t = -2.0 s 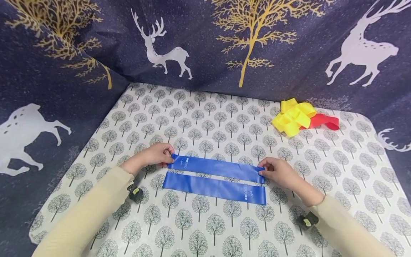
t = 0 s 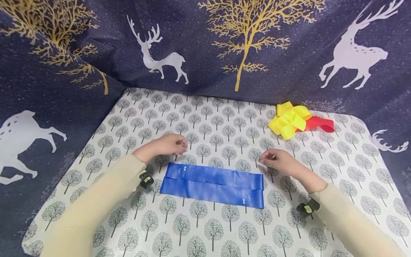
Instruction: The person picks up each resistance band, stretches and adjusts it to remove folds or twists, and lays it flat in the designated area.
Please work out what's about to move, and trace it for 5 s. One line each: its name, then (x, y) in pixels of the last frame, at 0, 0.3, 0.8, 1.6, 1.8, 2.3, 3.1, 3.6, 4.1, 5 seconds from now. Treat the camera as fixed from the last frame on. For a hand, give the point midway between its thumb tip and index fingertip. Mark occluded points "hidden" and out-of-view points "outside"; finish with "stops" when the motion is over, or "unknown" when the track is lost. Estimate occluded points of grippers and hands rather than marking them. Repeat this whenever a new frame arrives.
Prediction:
yellow resistance band: (283, 126) (283, 126) (283, 126) (283, 126) (283, 126) (283, 126) (282, 125) (280, 127) (273, 132) (249, 143)
left hand: (185, 150) (194, 144) (209, 136) (241, 126) (246, 126) (255, 123) (266, 127) (263, 131) (253, 139) (225, 139)
right hand: (261, 162) (267, 154) (277, 145) (292, 133) (293, 131) (288, 132) (280, 132) (263, 137) (250, 145) (269, 132)

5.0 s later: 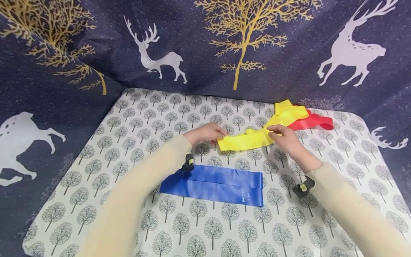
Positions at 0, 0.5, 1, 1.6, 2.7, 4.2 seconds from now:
yellow resistance band: (247, 141) (238, 140) (228, 140) (219, 141) (223, 143) (225, 138)
left hand: (224, 138) (208, 137) (194, 133) (188, 128) (222, 139) (185, 127)
right hand: (268, 130) (273, 128) (264, 130) (254, 139) (252, 141) (272, 150)

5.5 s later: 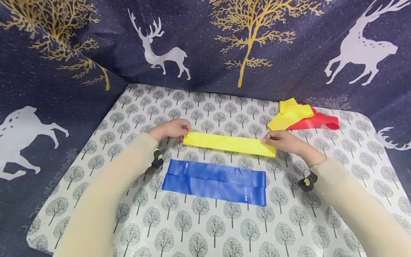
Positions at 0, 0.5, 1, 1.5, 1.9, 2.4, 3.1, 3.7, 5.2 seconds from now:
yellow resistance band: (229, 143) (228, 145) (228, 142) (227, 134) (225, 141) (223, 146) (222, 149) (220, 153) (219, 157)
left hand: (188, 135) (190, 134) (185, 137) (184, 130) (183, 132) (182, 134) (177, 144) (176, 147) (173, 152)
right hand: (265, 144) (265, 148) (268, 145) (266, 136) (266, 137) (265, 146) (261, 150) (260, 157) (259, 163)

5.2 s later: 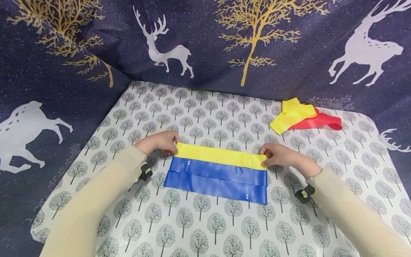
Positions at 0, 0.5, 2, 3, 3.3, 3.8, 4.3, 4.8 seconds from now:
yellow resistance band: (293, 114) (293, 114) (293, 114) (293, 114) (293, 114) (293, 115) (293, 114) (281, 117)
left hand: (176, 149) (176, 149) (228, 127) (267, 127) (272, 125) (275, 124) (272, 123) (256, 118)
right hand: (261, 162) (261, 162) (289, 129) (316, 112) (314, 110) (315, 111) (314, 113) (303, 121)

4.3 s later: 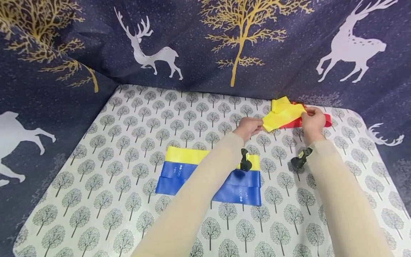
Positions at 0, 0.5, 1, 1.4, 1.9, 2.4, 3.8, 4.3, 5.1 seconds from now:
yellow resistance band: (283, 114) (271, 117) (251, 124) (235, 130) (221, 130) (218, 130) (214, 132) (215, 140) (214, 144)
left hand: (263, 123) (247, 118) (225, 126) (204, 131) (186, 130) (183, 127) (174, 128) (174, 132) (175, 137)
right hand: (304, 111) (293, 119) (271, 131) (264, 133) (258, 121) (252, 122) (255, 131) (255, 140) (255, 144)

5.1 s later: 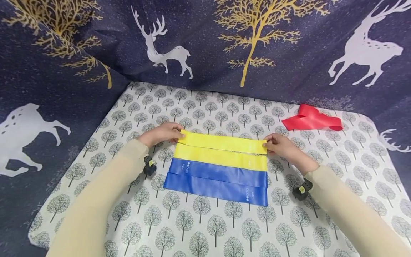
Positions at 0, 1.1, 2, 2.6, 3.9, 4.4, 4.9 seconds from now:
left hand: (184, 135) (182, 134) (181, 135) (181, 136) (198, 125) (213, 124) (232, 124)
right hand: (263, 145) (265, 146) (264, 147) (264, 147) (284, 139) (290, 134) (294, 133)

